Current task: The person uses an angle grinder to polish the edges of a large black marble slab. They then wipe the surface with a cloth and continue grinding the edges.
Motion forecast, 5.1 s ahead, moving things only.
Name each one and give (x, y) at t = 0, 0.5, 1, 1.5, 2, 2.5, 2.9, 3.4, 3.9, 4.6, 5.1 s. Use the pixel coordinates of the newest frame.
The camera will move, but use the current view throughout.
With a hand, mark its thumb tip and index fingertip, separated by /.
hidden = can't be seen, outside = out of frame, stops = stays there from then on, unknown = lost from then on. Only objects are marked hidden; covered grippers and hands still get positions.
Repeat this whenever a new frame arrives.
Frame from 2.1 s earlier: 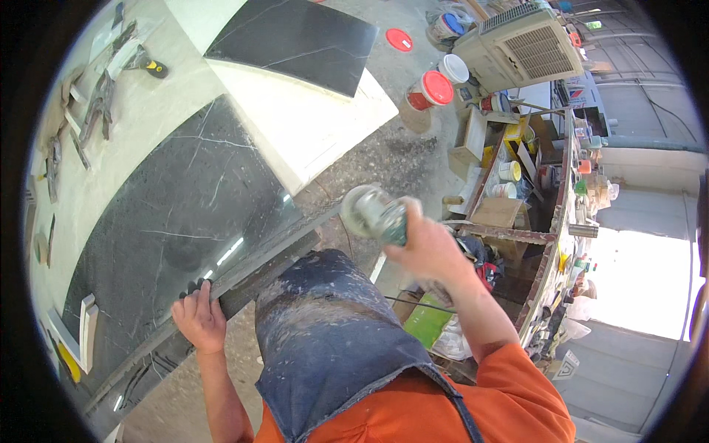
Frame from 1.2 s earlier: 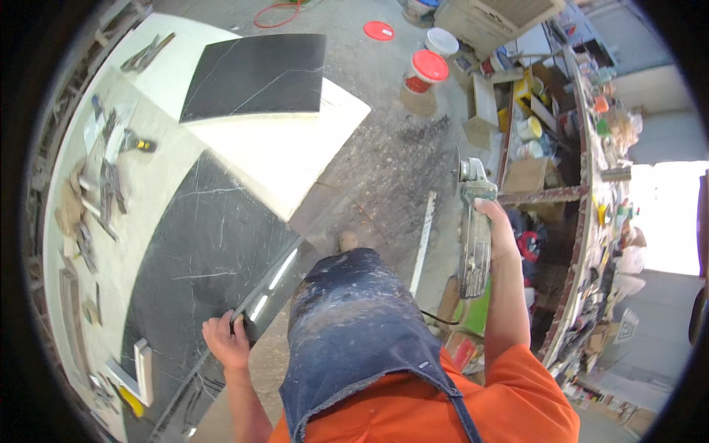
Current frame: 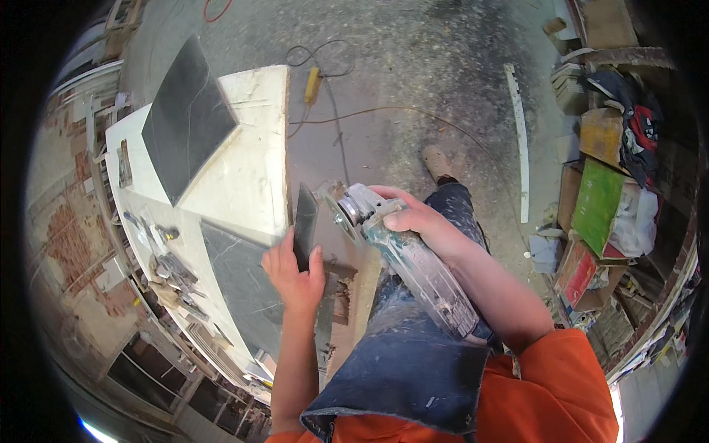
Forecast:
angle grinder: (408, 257) (392, 265) (384, 250) (397, 262) (386, 249) (383, 252) (392, 261) (431, 246) (502, 227) (572, 376) (609, 376)
long narrow black marble strip: (304, 227) (334, 215) (360, 207) (358, 200) (361, 193) (366, 190) (366, 192) (356, 188) (301, 331) stops
left hand: (318, 250)/(292, 230) (324, 242)/(298, 222) (328, 243)/(303, 222) (327, 242)/(301, 221) (327, 241)/(302, 223) (328, 241)/(303, 221) (328, 240)/(303, 220) (330, 235)/(304, 219) (394, 310)/(369, 274) (526, 412)/(546, 374) (565, 385)/(591, 377)
right hand: (388, 221)/(368, 194) (380, 235)/(372, 196) (361, 214)/(366, 168) (381, 233)/(377, 190) (366, 213)/(362, 168) (363, 229)/(369, 174) (376, 235)/(376, 186) (412, 202)/(409, 176) (533, 183)/(512, 159) (596, 366)/(594, 350) (598, 384)/(609, 371)

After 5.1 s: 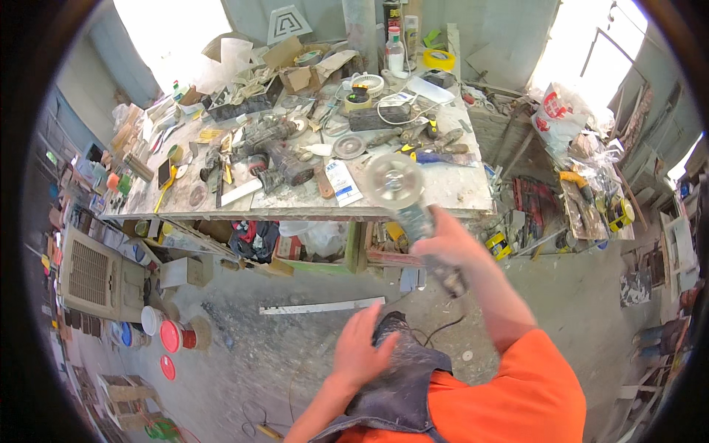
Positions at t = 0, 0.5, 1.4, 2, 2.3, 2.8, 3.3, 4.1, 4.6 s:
angle grinder: (415, 221) (444, 173) hidden hidden hidden hidden hidden hidden hidden
left hand: (395, 335)/(375, 301) (313, 391)/(292, 383) outside outside outside outside outside outside outside
right hand: (415, 250)/(422, 214) (472, 186)/(454, 163) (323, 361)/(308, 353) outside outside outside outside outside outside

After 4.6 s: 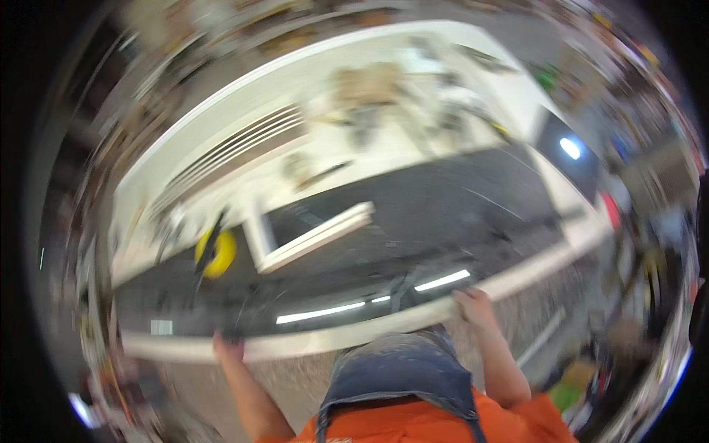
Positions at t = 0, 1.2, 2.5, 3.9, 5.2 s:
long narrow black marble strip: (343, 277) (343, 277) (203, 273) (208, 274) (230, 323)
large black marble slab: (338, 260) (255, 271) stops
left hand: (216, 329)/(224, 324) (172, 316)/(166, 310) (126, 274)/(126, 269) (133, 296)/(131, 287) (136, 337)/(135, 333)
right hand: (455, 292)/(459, 302) (314, 333)/(315, 325) (153, 358)/(160, 355) (145, 352)/(152, 349) (182, 333)/(184, 334)

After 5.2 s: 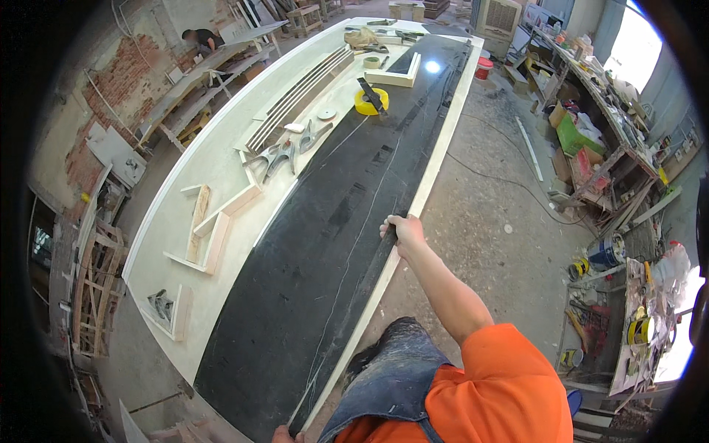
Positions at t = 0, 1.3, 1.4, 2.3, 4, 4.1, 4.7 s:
long narrow black marble strip: (390, 238) (386, 278) (390, 277) (396, 260) (399, 247) (398, 247) (400, 232)
left hand: (294, 431)/(286, 430) outside/(287, 439) outside/(289, 436) outside outside stops
right hand: (390, 216)/(392, 216) (402, 238)/(415, 232) (412, 228)/(427, 213) (391, 243)/(400, 225) (389, 243)/(411, 230) stops

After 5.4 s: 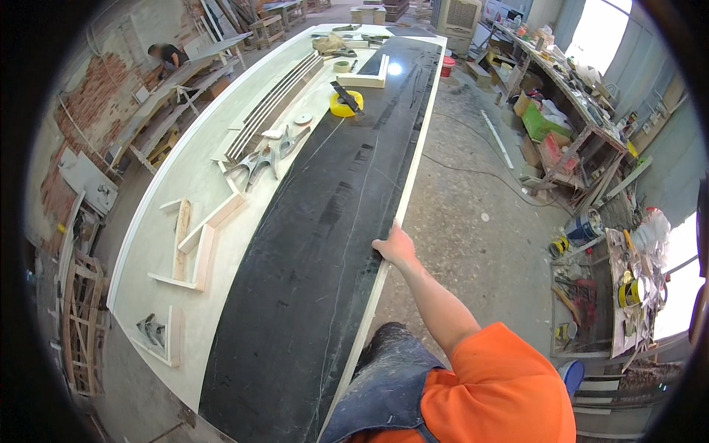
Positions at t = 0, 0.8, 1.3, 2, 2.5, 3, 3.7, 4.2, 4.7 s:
long narrow black marble strip: (388, 225) (388, 225) (375, 200) (375, 200) (375, 200) (375, 200) (375, 200) (429, 98) (428, 97)
left hand: outside outside (286, 439)/outside (417, 146)/(407, 130) (427, 107)/(414, 96) (422, 117)/(406, 106) (427, 119)/(410, 108) (432, 118)/(426, 125) (433, 114)/(427, 120)
right hand: (376, 243)/(395, 222) (389, 230)/(402, 216) (381, 243)/(386, 223) (479, 195)/(479, 194) (492, 137)/(492, 139) (446, 68)/(443, 68) (444, 58)/(442, 60) (444, 60)/(439, 58) (442, 58)/(437, 57)

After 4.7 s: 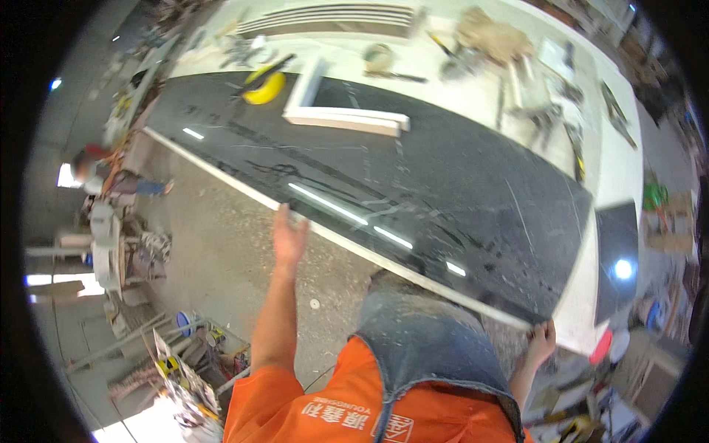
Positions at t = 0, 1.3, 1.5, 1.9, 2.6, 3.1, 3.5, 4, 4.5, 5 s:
long narrow black marble strip: (327, 219) (362, 240) stops
beige cloth: (493, 37) (493, 37) (493, 37) (507, 43) (541, 173) (452, 237) (313, 180) (569, 313) (575, 343) (376, 208)
left hand: (304, 222)/(284, 205) (274, 207)/(258, 201) (256, 193)/(244, 194) (252, 187)/(235, 192) (292, 205)/(276, 196) (292, 213)/(278, 198) (284, 216)/(280, 200) (277, 203)/(270, 191) (281, 207)/(275, 196) (297, 227)/(289, 207)
right hand: (536, 326)/(548, 317) (530, 134)/(553, 111) (505, 72)/(524, 53) (526, 41)/(541, 36) (593, 211)/(614, 176) (450, 273)/(474, 229) (307, 211)/(330, 175) (544, 319)/(559, 328) (556, 352)/(572, 344) (382, 246)/(396, 201)

